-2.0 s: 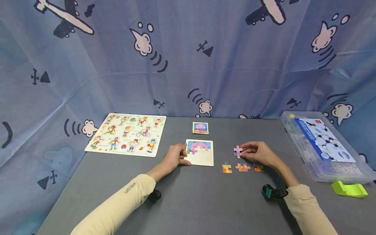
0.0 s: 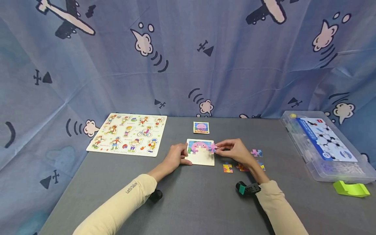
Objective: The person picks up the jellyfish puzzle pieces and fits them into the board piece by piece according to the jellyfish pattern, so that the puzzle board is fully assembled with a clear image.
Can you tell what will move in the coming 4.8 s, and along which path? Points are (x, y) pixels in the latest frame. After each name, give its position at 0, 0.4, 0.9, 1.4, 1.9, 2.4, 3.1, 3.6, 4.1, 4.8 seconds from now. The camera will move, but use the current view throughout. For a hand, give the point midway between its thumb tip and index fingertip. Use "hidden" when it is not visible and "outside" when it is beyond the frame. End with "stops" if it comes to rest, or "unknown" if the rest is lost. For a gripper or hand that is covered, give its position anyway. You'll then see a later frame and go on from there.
pink cross-shaped puzzle piece: (213, 148) (206, 149) (200, 151) stops
right hand: (222, 149) (215, 149) (209, 150) (208, 151) (209, 149) (207, 150) (212, 145) (229, 144) (252, 143) (267, 152)

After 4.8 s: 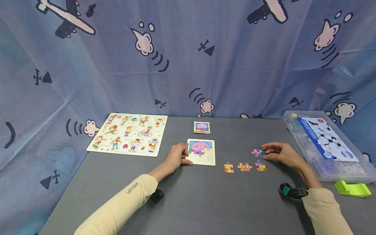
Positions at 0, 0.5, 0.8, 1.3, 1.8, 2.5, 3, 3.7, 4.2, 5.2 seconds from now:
pink and blue puzzle piece: (258, 153) (259, 151) (258, 152) (254, 151) (244, 150) (228, 149) (216, 149) (209, 151) stops
right hand: (268, 152) (270, 150) (269, 152) (264, 151) (254, 149) (238, 149) (226, 148) (218, 150) stops

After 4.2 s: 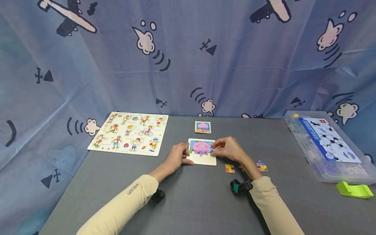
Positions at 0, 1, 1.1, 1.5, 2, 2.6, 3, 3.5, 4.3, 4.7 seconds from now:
yellow-orange corner puzzle piece: (230, 168) (230, 168) (230, 168) (230, 168) (230, 168) (228, 168) (226, 164) (217, 160) (200, 156) (195, 157)
right hand: (217, 151) (217, 151) (217, 150) (228, 149) (240, 165) (236, 167) (235, 164) (226, 159) (208, 156) (204, 157)

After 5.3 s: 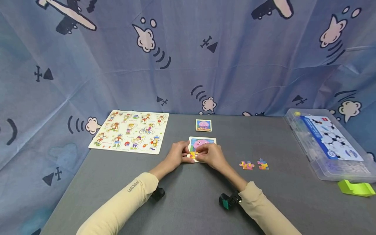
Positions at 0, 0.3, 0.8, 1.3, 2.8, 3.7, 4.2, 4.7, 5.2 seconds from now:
orange and pink edge puzzle piece: (247, 166) (247, 166) (247, 166) (247, 166) (246, 165) (242, 163) (229, 158) (216, 156) (206, 155)
right hand: (202, 154) (203, 154) (202, 154) (211, 152) (255, 164) (250, 162) (239, 158) (226, 155) (215, 155)

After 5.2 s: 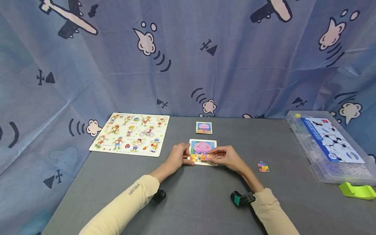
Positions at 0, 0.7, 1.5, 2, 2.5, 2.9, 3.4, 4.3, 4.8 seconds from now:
purple, yellow and blue corner puzzle piece: (264, 167) (264, 167) (264, 167) (264, 167) (264, 167) (264, 167) (264, 167) (259, 166) (249, 160)
right hand: (215, 157) (211, 158) (211, 157) (211, 157) (229, 150) (251, 152) (272, 161) (269, 165) (258, 159)

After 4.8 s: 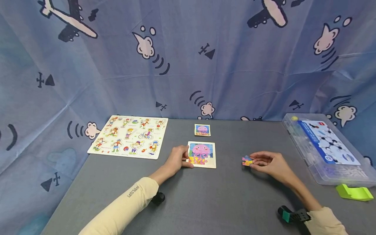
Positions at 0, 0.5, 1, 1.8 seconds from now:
purple, yellow and blue corner puzzle piece: (247, 161) (232, 158) (218, 157) (209, 160)
right hand: (256, 161) (241, 158) (228, 157) (219, 159)

